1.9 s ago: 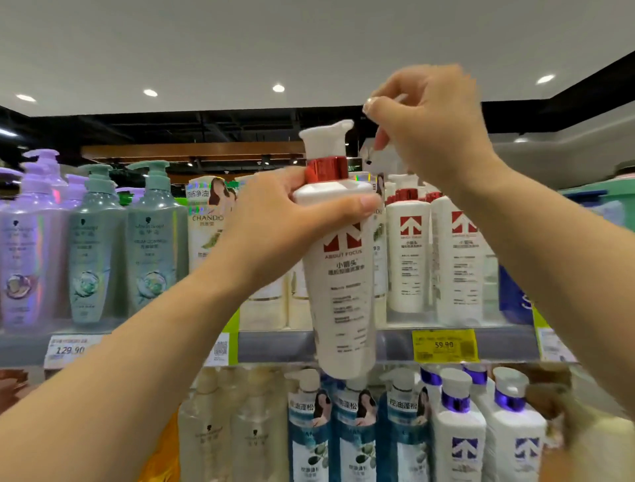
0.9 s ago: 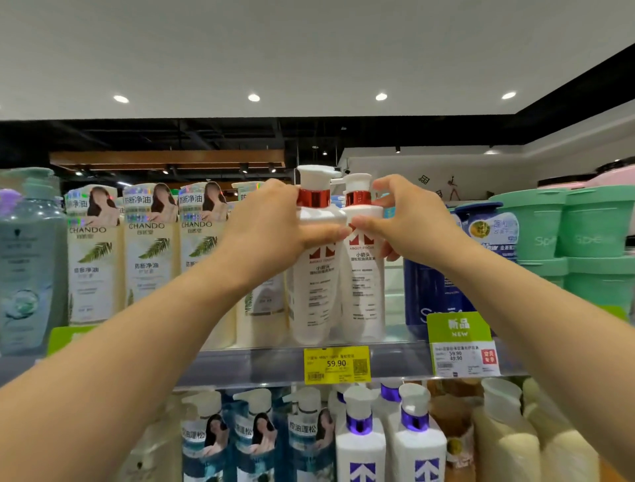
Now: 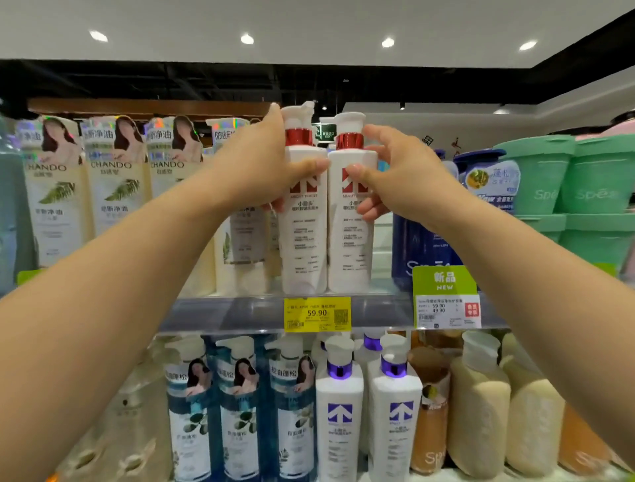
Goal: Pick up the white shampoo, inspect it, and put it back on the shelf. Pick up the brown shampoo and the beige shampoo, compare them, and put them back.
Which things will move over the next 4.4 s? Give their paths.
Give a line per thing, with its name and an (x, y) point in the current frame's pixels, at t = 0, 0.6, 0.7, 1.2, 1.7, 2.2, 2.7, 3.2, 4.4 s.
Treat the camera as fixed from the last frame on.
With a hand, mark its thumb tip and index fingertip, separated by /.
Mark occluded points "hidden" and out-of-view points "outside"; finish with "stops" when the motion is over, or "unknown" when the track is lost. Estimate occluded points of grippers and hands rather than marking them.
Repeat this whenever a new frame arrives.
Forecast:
white pump shampoo bottle with red collar: (304, 209) (301, 252) stops
second white pump shampoo bottle with red collar: (351, 211) (344, 259) stops
left hand: (328, 157)/(288, 108) (355, 390)/(345, 376) (356, 418)/(347, 407) outside outside outside outside (319, 450)/(304, 396) (365, 395)/(333, 380)
right hand: (350, 164)/(361, 121) (429, 377)/(425, 368) (417, 422)/(412, 417) outside outside outside outside (413, 417)/(424, 397) (367, 408)/(393, 376)

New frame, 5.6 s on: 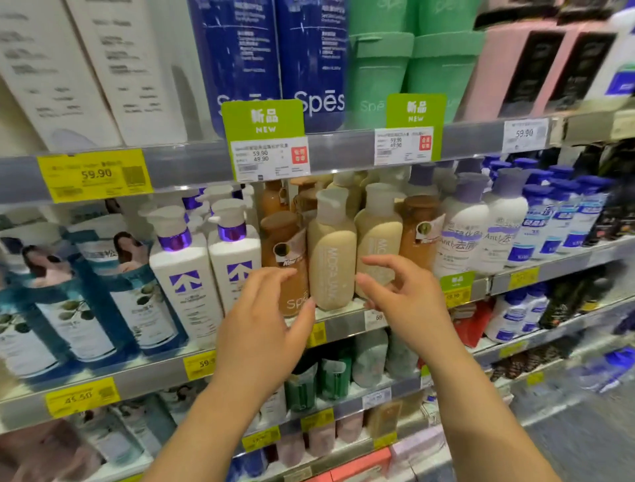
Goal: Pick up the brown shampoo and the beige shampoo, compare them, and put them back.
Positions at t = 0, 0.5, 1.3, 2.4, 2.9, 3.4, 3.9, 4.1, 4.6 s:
beige shampoo bottle: (332, 253) (334, 255) (344, 261) (457, 236) (440, 241) (434, 237) (434, 223) stops
brown Spes shampoo bottle: (421, 237) (421, 237) (409, 250) (514, 256) (503, 274) (489, 265) (476, 269) (436, 266) (344, 253)
left hand: (314, 300)/(297, 267) (353, 229)/(304, 197) (374, 253)/(325, 233) (494, 229)/(437, 203) (462, 228)/(420, 217) (452, 219)/(412, 223) (424, 217)/(411, 195) (361, 213)/(356, 203) (296, 244)/(278, 236)
right hand: (358, 275)/(360, 260) (376, 232)/(392, 196) (404, 228)/(415, 191) (538, 212)/(537, 193) (509, 243)/(512, 222) (498, 227)/(497, 208) (479, 230)/(479, 208) (437, 225)/(430, 201) (325, 222)/(330, 202)

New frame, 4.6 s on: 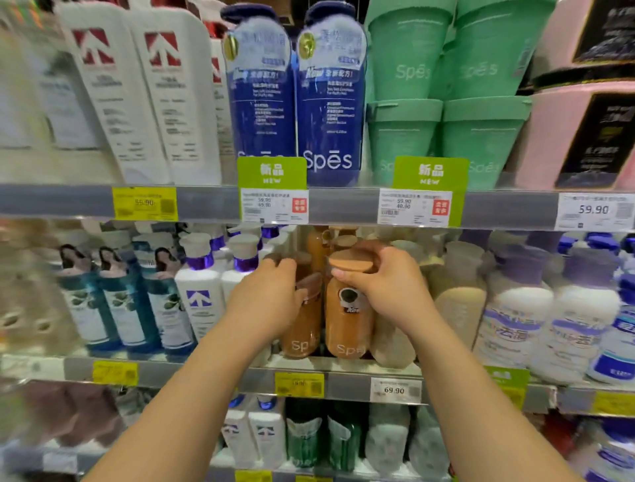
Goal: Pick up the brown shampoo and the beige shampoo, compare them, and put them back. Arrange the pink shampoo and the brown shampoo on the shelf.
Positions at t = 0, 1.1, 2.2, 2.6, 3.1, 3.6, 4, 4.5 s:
brown Spes shampoo bottle: (349, 306) (348, 319) (348, 318) (350, 306) stops
left hand: (305, 287)/(291, 275) (301, 276)/(303, 270) (310, 273)/(300, 277) (360, 286)/(356, 266) (378, 294)/(368, 286) (260, 357)/(250, 345) (69, 457)/(80, 429) outside
right hand: (330, 271)/(343, 252) (336, 271)/(348, 263) (342, 273)/(354, 249) (393, 267)/(387, 257) (383, 292)/(381, 273) (277, 357)/(268, 346) (108, 446)/(87, 446) outside

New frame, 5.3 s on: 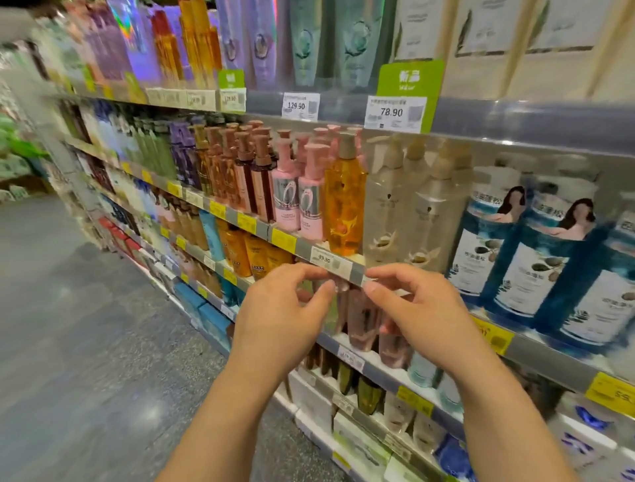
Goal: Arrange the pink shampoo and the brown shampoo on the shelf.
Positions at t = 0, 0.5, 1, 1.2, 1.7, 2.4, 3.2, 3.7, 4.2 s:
left hand: (333, 281)/(329, 272) (302, 212)/(305, 210) (263, 178)/(264, 169) (282, 172)/(277, 156) (290, 179)/(280, 167) (285, 183)/(283, 156) (233, 163)/(236, 152) (240, 164)/(251, 157) (242, 168)/(251, 161)
right hand: (371, 283)/(364, 272) (326, 222)/(324, 217) (293, 181)/(302, 181) (298, 172)/(322, 162) (293, 172)/(304, 177) (291, 180)/(297, 182) (244, 153)/(262, 150) (257, 166)/(266, 155) (251, 169)/(261, 151)

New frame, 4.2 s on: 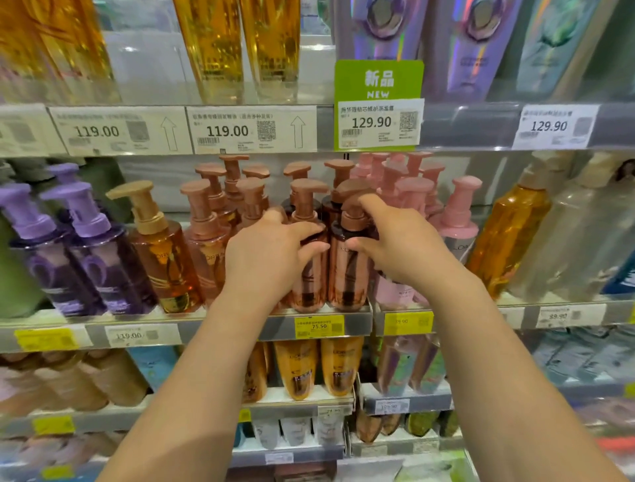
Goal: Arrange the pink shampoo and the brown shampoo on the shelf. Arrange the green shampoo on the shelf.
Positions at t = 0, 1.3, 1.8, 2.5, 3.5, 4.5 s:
left hand: (329, 244)/(319, 226) (201, 230)/(170, 228) (215, 240)/(182, 223) (113, 215)/(70, 210) (153, 240)/(123, 223) (35, 237)/(58, 221)
right hand: (344, 241)/(349, 205) (244, 230)/(267, 229) (229, 233)/(268, 229) (198, 201)/(221, 228) (149, 238)/(168, 220) (80, 249)/(112, 226)

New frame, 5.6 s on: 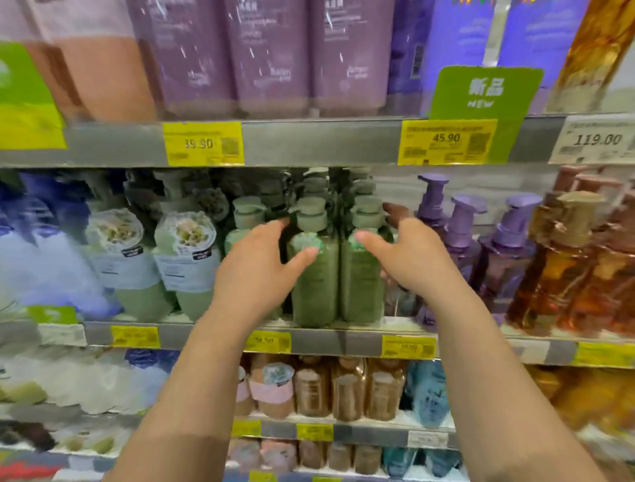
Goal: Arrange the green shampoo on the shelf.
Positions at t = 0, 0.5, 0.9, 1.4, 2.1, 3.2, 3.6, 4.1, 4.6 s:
green pump shampoo bottle: (363, 266) (368, 268) (373, 268) (379, 268) (382, 266) (367, 267) stops
left hand: (316, 247)/(283, 216) (329, 250)/(292, 236) (340, 259)/(291, 244) (381, 262)/(354, 228) (405, 265)/(363, 236) (331, 259)/(345, 240) (330, 256)/(286, 218) (338, 266)/(290, 231) (329, 265)/(291, 220)
right hand: (353, 231)/(371, 213) (353, 234)/(369, 226) (349, 243)/(400, 239) (376, 240)/(394, 219) (448, 259)/(410, 222) (344, 243)/(390, 231) (359, 253)/(376, 226) (357, 264)/(374, 230) (352, 257)/(363, 231)

